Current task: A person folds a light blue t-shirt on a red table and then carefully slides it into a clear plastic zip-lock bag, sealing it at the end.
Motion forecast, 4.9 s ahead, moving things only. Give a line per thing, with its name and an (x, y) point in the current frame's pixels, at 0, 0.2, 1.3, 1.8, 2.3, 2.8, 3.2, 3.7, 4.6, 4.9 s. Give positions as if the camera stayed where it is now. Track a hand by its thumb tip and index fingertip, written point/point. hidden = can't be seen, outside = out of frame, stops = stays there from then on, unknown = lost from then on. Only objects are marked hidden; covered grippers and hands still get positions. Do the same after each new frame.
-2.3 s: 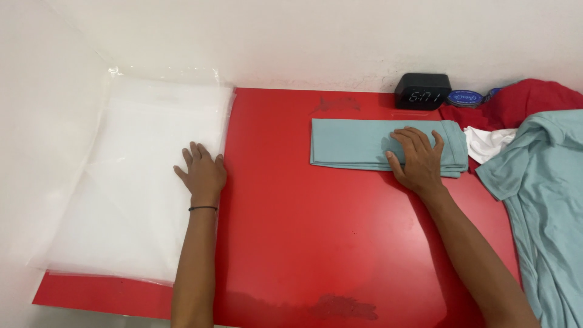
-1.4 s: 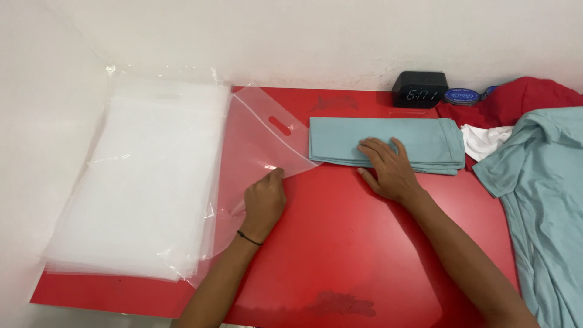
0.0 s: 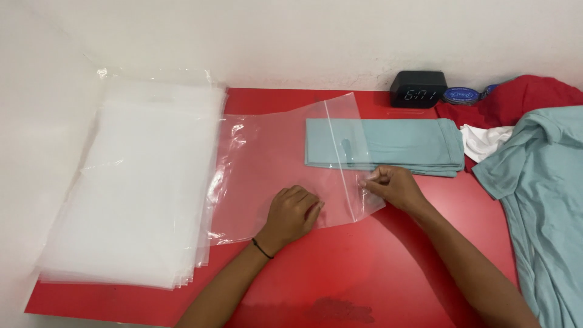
folded light blue t-shirt: (383, 145) (383, 145) (383, 145) (383, 145) (383, 145) (383, 145) (383, 145) (383, 145) (398, 169) (398, 169)
clear plastic zip-lock bag: (281, 171) (279, 174) (271, 172) (273, 168) (280, 170) (279, 173) (279, 174) (264, 171) (236, 163) (235, 162)
left hand: (319, 207)/(316, 204) (334, 196)/(327, 177) (323, 195)/(315, 205) (335, 206)/(326, 207) (320, 209)/(294, 163) (320, 214)/(298, 169) (318, 205)/(296, 169) (287, 180)/(288, 168) (256, 169)/(258, 160) (253, 167)/(255, 160)
right hand: (365, 186)/(368, 187) (353, 194)/(367, 196) (354, 175)/(356, 159) (332, 171)/(330, 170) (327, 158)/(326, 143) (324, 154)/(327, 125) (322, 160)/(325, 131) (358, 147)/(362, 129) (346, 167)/(352, 131) (338, 183)/(337, 156)

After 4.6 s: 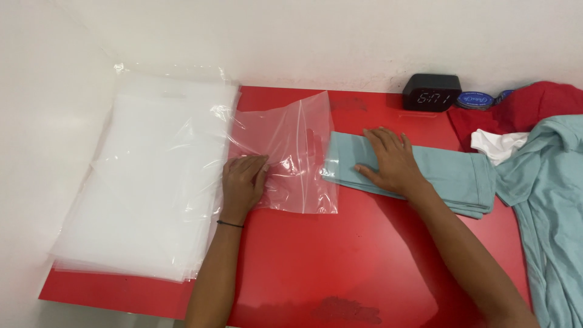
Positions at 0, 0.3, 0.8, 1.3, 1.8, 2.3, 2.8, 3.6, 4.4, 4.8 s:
folded light blue t-shirt: (410, 171) (410, 171) (422, 170) (399, 175) (372, 178) (374, 180) (404, 196) (358, 196) (335, 197) (309, 190)
clear plastic zip-lock bag: (248, 159) (247, 159) (248, 159) (252, 162) (259, 163) (265, 159) (294, 158) stops
left hand: (268, 167)/(269, 158) (264, 164)/(267, 157) (265, 164)/(268, 157) (269, 167)/(272, 159) (278, 172)/(280, 162) (295, 188)/(287, 161) (319, 216)/(318, 172) (323, 225)/(318, 169) stops
right hand: (356, 167)/(364, 132) (348, 183)/(348, 156) (377, 158)/(374, 143) (351, 179)/(345, 165) (316, 192)/(311, 178) (318, 184)/(313, 152) (373, 195)/(374, 166) (358, 177)/(363, 172) (375, 187)/(376, 184) (345, 178)/(343, 165)

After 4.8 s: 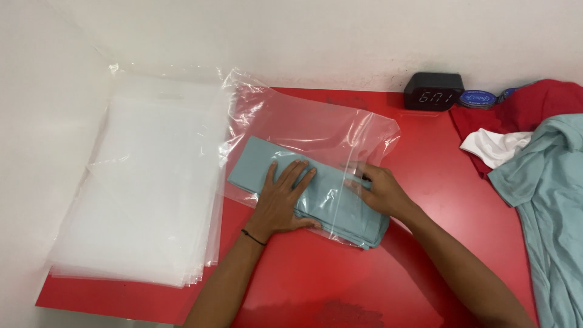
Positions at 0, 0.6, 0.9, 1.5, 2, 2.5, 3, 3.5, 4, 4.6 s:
folded light blue t-shirt: (310, 191) (299, 188) (284, 181) (321, 199) (294, 194) (283, 190) stops
clear plastic zip-lock bag: (294, 160) (293, 161) (290, 160) (328, 176) (318, 173) stops
left hand: (323, 227)/(316, 170) (324, 228)/(317, 170) (324, 226)/(317, 169) (323, 222)/(315, 166) (319, 221)/(311, 166) (320, 220)/(310, 166) (319, 218)/(309, 167) stops
right hand: (346, 180)/(344, 167) (343, 183)/(343, 171) (329, 184)/(326, 167) (365, 200)/(361, 188) (333, 191)/(336, 179) (327, 187)/(328, 174) (337, 215)/(336, 179) (338, 222)/(329, 204) (344, 238)/(339, 223) (351, 230)/(342, 223)

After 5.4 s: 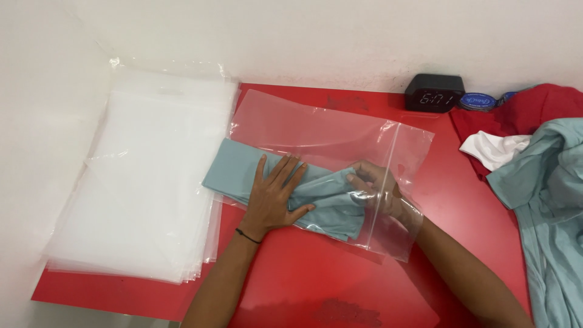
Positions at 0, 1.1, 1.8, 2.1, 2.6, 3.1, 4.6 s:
folded light blue t-shirt: (287, 189) (295, 188) (317, 182) (319, 181) (334, 190) (331, 185) (339, 195)
clear plastic zip-lock bag: (317, 172) (322, 174) (339, 179) (340, 178) (346, 192) (348, 189) (352, 201)
left hand: (317, 206)/(308, 164) (318, 210)/(313, 191) (323, 209)/(318, 207) (326, 212)/(322, 206) (301, 186)/(296, 185) (304, 188)/(300, 187) (303, 186)/(296, 176)
right hand: (349, 183)/(345, 178) (356, 172)/(352, 163) (387, 150)/(399, 142) (365, 174)/(365, 169) (355, 213)/(351, 192) (333, 161)/(329, 134) (349, 176)/(356, 150)

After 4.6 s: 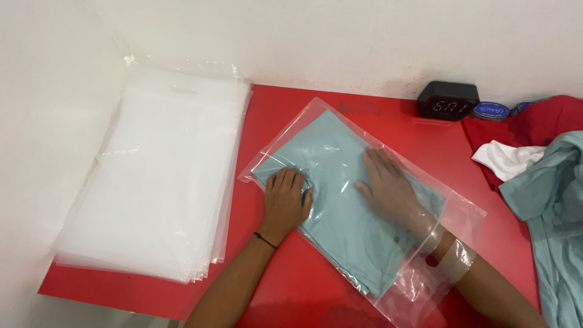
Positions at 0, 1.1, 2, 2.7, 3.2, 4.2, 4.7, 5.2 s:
folded light blue t-shirt: (346, 200) (346, 195) (323, 187) (321, 180) stops
clear plastic zip-lock bag: (360, 208) (358, 208) (347, 200) (344, 189) stops
left hand: (310, 190)/(304, 180) (313, 189)/(305, 176) (318, 195)/(311, 166) (320, 206)/(304, 166) (316, 191)/(309, 162) stops
right hand: (357, 182)/(365, 156) (384, 210)/(395, 182) (373, 202)/(393, 170) (367, 195)/(382, 158) (372, 188)/(395, 156) (370, 179)/(387, 150) (344, 169)/(353, 143) (332, 166)/(334, 138)

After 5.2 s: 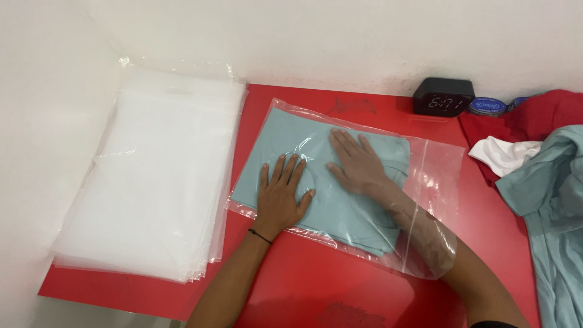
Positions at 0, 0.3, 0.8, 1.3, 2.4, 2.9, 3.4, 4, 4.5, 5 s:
blue oval tag: hidden hidden hidden hidden hidden hidden hidden (452, 140) (451, 158) (421, 198)
left hand: (313, 190)/(304, 161) (313, 190)/(304, 161) (314, 192)/(306, 162) (315, 191)/(307, 162) (314, 191)/(307, 163) (315, 190)/(307, 161) (324, 199)/(307, 162) (321, 196)/(307, 163) (312, 189)/(307, 165) (304, 184)/(306, 165)
right hand: (329, 165)/(330, 137) (352, 169)/(367, 140) (376, 187)/(389, 158) (337, 206)/(349, 165) (493, 121)/(496, 114) (484, 109)/(486, 106) (489, 107)/(494, 111) (458, 147)/(456, 134) (458, 168)/(470, 130) (423, 200)/(416, 175)

